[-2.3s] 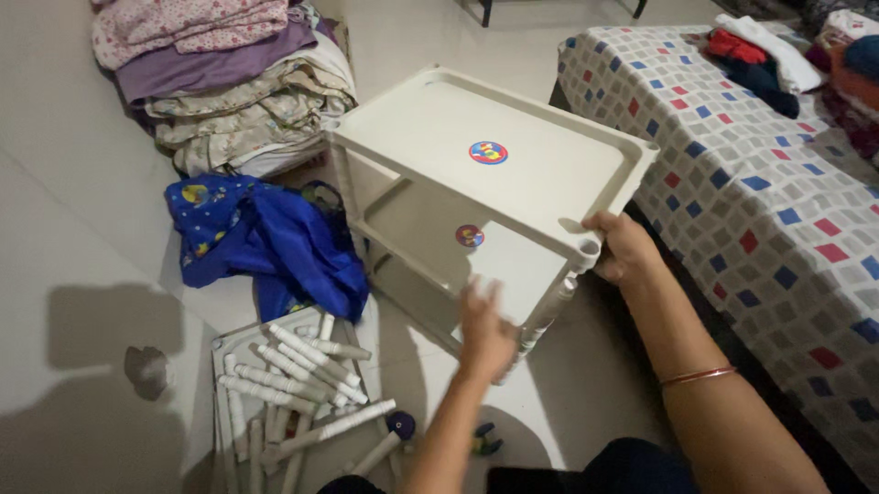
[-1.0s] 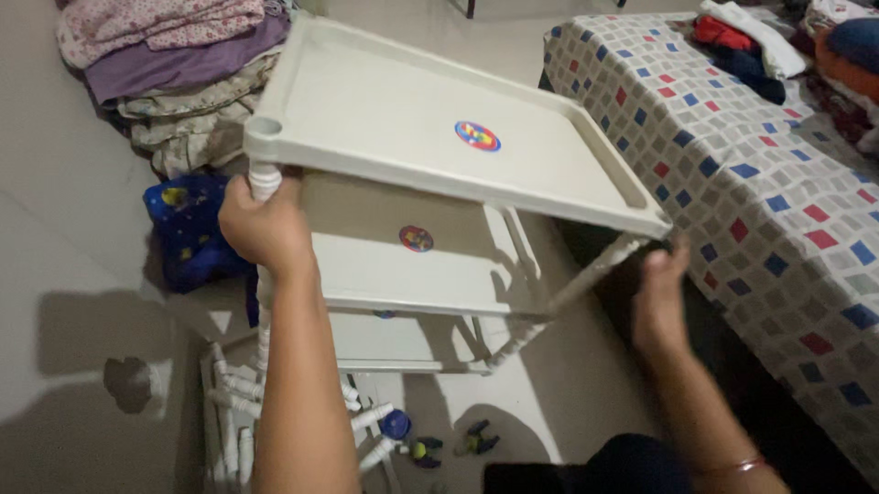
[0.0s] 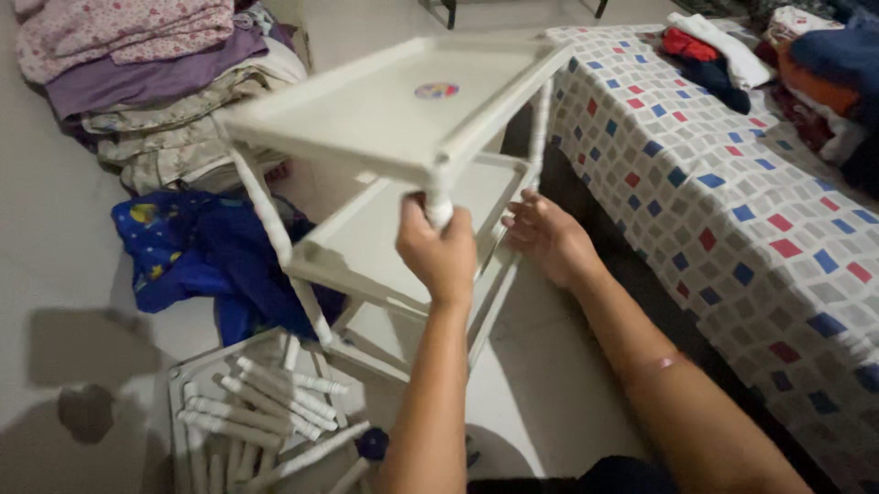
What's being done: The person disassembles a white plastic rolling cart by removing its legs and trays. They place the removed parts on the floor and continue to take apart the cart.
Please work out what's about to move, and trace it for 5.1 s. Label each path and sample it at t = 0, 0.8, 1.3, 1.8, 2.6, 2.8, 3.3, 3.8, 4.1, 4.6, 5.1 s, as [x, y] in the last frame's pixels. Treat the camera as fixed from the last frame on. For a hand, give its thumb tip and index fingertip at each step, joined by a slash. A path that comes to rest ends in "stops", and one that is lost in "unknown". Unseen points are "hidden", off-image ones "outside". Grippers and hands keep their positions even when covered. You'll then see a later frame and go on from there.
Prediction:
white plastic cart frame: [412, 254] [427, 327] [440, 344] [443, 333] [482, 338] [485, 337] [483, 338] [435, 286] [423, 270] stops
white plastic tray with sticker: [429, 93] [465, 179] [464, 186] [458, 177] [440, 186] [438, 186] [440, 184] [474, 73] [384, 122] [203, 306] [268, 382]
white plastic cart leg: [257, 195] [322, 291] [343, 307] [355, 316] [371, 318] [371, 315] [372, 314] [368, 299] [360, 322] stops
white plastic cart leg: [439, 226] [498, 336] [528, 344] [531, 333] [537, 330] [540, 328] [541, 328] [555, 315] [538, 326] stops
white plastic cart leg: [540, 126] hidden hidden hidden hidden hidden hidden hidden hidden [483, 152] [483, 152]
left hand: [452, 208]/[438, 198] [513, 314]/[505, 306] [377, 307]/[327, 311] [353, 285]/[343, 264] [384, 291]/[381, 285] [382, 294]/[384, 282] [386, 290]/[384, 282] [393, 282]/[383, 294] [344, 293]/[338, 272] [201, 424]/[221, 413] outside/[209, 471]
right hand: [541, 199]/[520, 192] [499, 268]/[495, 255] [542, 271]/[536, 265] [546, 252]/[542, 250] [426, 275]/[413, 271] [428, 274]/[415, 271] [426, 276]/[419, 275] [465, 175]/[456, 173] [418, 250]/[413, 237] [356, 323]/[345, 285] [473, 354]/[475, 338]

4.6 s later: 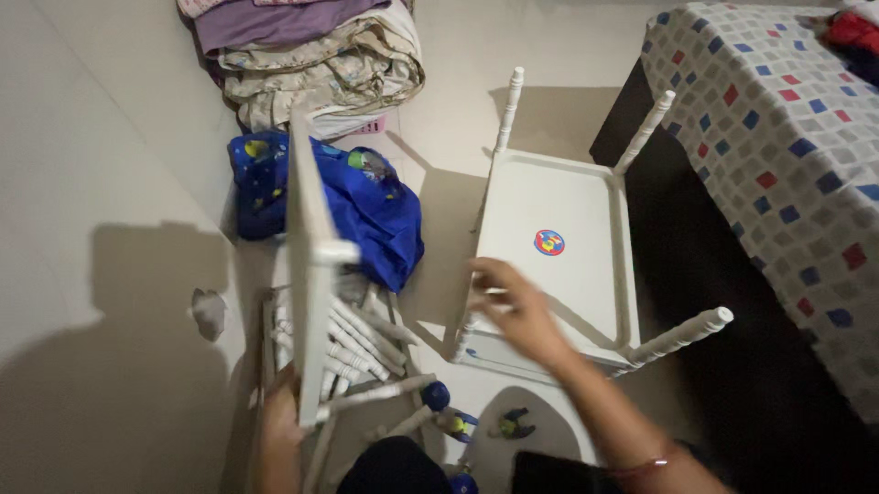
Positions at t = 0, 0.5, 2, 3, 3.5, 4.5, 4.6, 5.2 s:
white plastic cart frame: [549, 254] [549, 254] [606, 232] [584, 234] [572, 240] [549, 232] [531, 231] [537, 230]
white plastic tray with sticker: [313, 254] [354, 337] stops
white plastic cart leg: [474, 299] [474, 299] [601, 216] [589, 232] [383, 212] [448, 324] stops
white plastic cart leg: [679, 336] [679, 336] [790, 202] [762, 230] [742, 266] [682, 282] [641, 294] [612, 297]
white plastic cart leg: [510, 110] [510, 110] [523, 116] [505, 120] [499, 126] [502, 117] [494, 115] [530, 123]
white plastic cart leg: [643, 133] [643, 133] [633, 119] [621, 124] [617, 128] [627, 130] [619, 130] [641, 143]
left hand: [294, 361]/[309, 355] [300, 427]/[291, 404] [583, 260]/[565, 271] [552, 277]/[536, 292] [386, 269]/[365, 257] [481, 311]/[451, 290] [458, 307]/[433, 288] [609, 325]/[605, 322]
right hand: [472, 299]/[466, 259] [567, 348]/[568, 331] [616, 287]/[604, 284] [588, 302]/[575, 301] [583, 310]/[578, 313] [539, 361]/[542, 362] [560, 371]/[573, 379] [585, 312]/[570, 305]

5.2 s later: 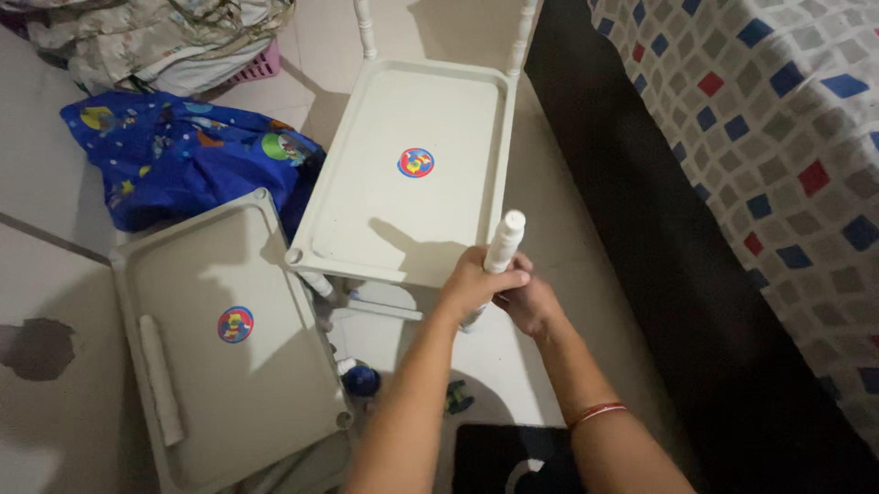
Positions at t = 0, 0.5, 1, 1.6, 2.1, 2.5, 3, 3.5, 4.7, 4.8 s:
white plastic cart frame: [415, 176] [413, 178] [418, 181] [402, 182] [403, 179] [416, 186] [418, 183] [424, 192] [481, 192] [491, 204]
white plastic cart leg: [500, 254] [515, 227] [516, 202] [500, 197] [501, 184] [230, 153] [239, 344] [183, 410] stops
white plastic cart leg: [365, 27] [368, 29] [365, 31] [331, 35] [335, 34] [336, 45] [346, 40] [309, 56] [342, 99] [340, 106]
white plastic cart leg: [523, 37] [526, 38] [527, 32] [495, 34] [498, 32] [497, 35] [508, 30] [479, 29] [468, 60] [464, 62]
left hand: [523, 275]/[521, 270] [533, 234]/[519, 239] [546, 236]/[525, 247] [517, 202]/[505, 217] [525, 186]/[514, 209] [298, 224]/[256, 213] [270, 334]/[240, 320] [360, 277]/[319, 256] [496, 296]/[489, 297] [530, 320]/[520, 324]
right hand: [507, 257]/[494, 250] [495, 265]/[487, 256] [511, 254]/[496, 238] [497, 246]/[487, 232] [495, 251]/[490, 237] [491, 271]/[500, 250] [494, 271]/[502, 254] [522, 261]/[520, 244] [566, 258]/[577, 259] [570, 266]/[580, 267]

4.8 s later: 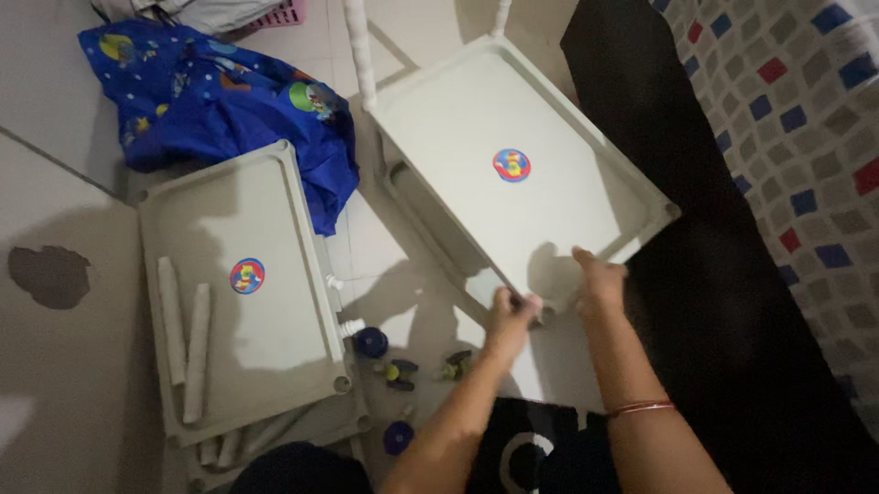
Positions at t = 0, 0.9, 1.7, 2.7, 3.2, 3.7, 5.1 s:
white plastic cart frame: [508, 176] [491, 222] [490, 162] [448, 150] [457, 150] [447, 152] [475, 160]
white plastic cart leg: [361, 49] [302, 192] [481, 279] [649, 208] [716, 193] [601, 217] [245, 286]
white plastic cart leg: [501, 18] [404, 30] [324, 113] [237, 126] [228, 178] [234, 191] [370, 223]
left hand: [536, 298]/[523, 301] [331, 209]/[320, 199] [516, 289]/[511, 264] [576, 221]/[560, 226] [604, 209]/[589, 229] [563, 245]/[553, 241] [272, 317]/[244, 291]
right hand: [583, 248]/[590, 250] [603, 284]/[613, 295] [517, 247]/[498, 249] [563, 227]/[532, 232] [552, 216]/[543, 205] [536, 217]/[521, 217] [550, 240]/[559, 228]

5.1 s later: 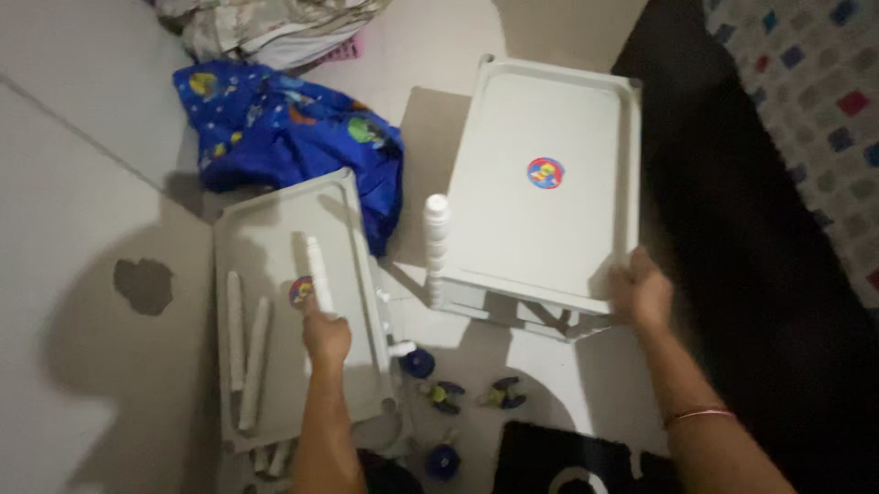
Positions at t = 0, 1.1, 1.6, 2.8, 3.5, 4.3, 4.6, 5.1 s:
white plastic cart leg: [321, 291] [267, 324] stops
white plastic cart leg: [437, 240] [479, 269] [525, 216] [536, 125] [376, 271] [284, 328] stops
white plastic cart leg: hidden [602, 319] [647, 307] [651, 300] [605, 312] [635, 310] [634, 315] [660, 330]
left hand: [338, 323]/[315, 296] [467, 306]/[469, 292] [516, 288]/[503, 293] [502, 277]/[493, 274] [477, 299]/[470, 294] [503, 279]/[491, 272] [478, 262]/[470, 253] [503, 272]/[501, 267]
right hand: [618, 269]/[627, 257] [446, 285]/[467, 268] [496, 225]/[502, 242] [540, 166]/[542, 182] [381, 307]/[374, 271] [543, 255]/[524, 252] [523, 238]/[515, 240] [537, 236]/[521, 237]

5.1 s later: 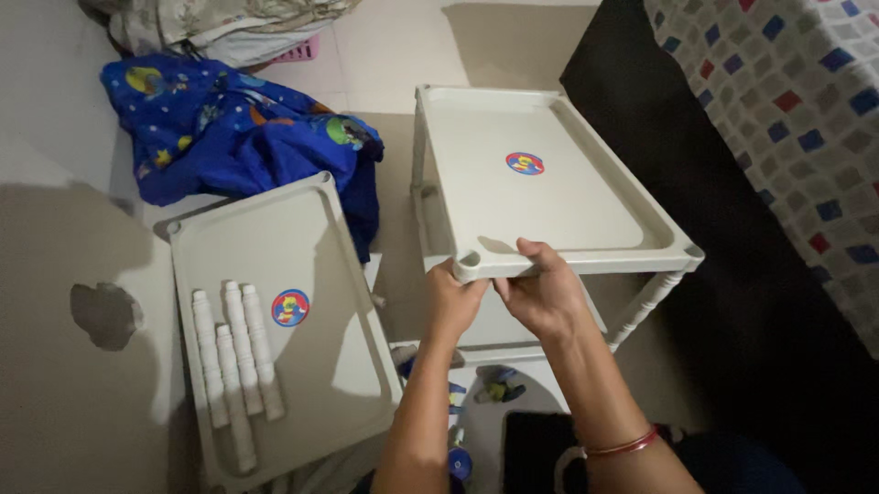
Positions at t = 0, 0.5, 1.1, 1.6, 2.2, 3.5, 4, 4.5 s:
white plastic cart frame: [529, 199] [519, 213] [504, 226] [508, 225] [512, 216] [467, 212] [545, 164] [550, 200]
white plastic cart leg: [643, 310] [632, 292] [613, 310] [591, 290] [592, 270] [556, 244] [553, 148] [482, 279]
left hand: [488, 271]/[483, 267] [443, 239]/[433, 246] [580, 210]/[581, 199] [568, 182]/[570, 177] [577, 198]/[577, 182] [498, 176]/[489, 166] [447, 205]/[410, 194] [465, 320]/[412, 301]
right hand: [521, 233]/[504, 235] [648, 263]/[648, 251] [614, 255]/[613, 259] [589, 211]/[596, 204] [575, 221]/[581, 230] [553, 305]/[585, 295] [640, 181]/[652, 145] [560, 231]/[534, 181]

